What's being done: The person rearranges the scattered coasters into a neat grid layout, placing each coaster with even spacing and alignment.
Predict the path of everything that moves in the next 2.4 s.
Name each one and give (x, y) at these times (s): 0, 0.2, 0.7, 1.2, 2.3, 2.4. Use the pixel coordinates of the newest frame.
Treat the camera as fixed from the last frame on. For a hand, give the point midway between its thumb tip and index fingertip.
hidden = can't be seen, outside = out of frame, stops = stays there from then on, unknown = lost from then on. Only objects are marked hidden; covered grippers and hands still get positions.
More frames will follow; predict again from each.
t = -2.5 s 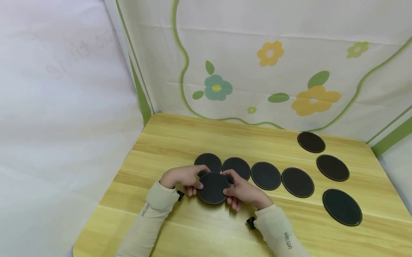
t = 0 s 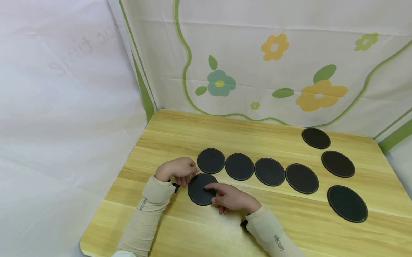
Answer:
round black coaster: (316, 138) (316, 138) (316, 138) (316, 138) (289, 136) (287, 136)
left hand: (196, 174) (199, 169) (203, 166) (203, 166) (236, 155) (242, 152)
right hand: (208, 196) (214, 192) (234, 177) (238, 173) unknown

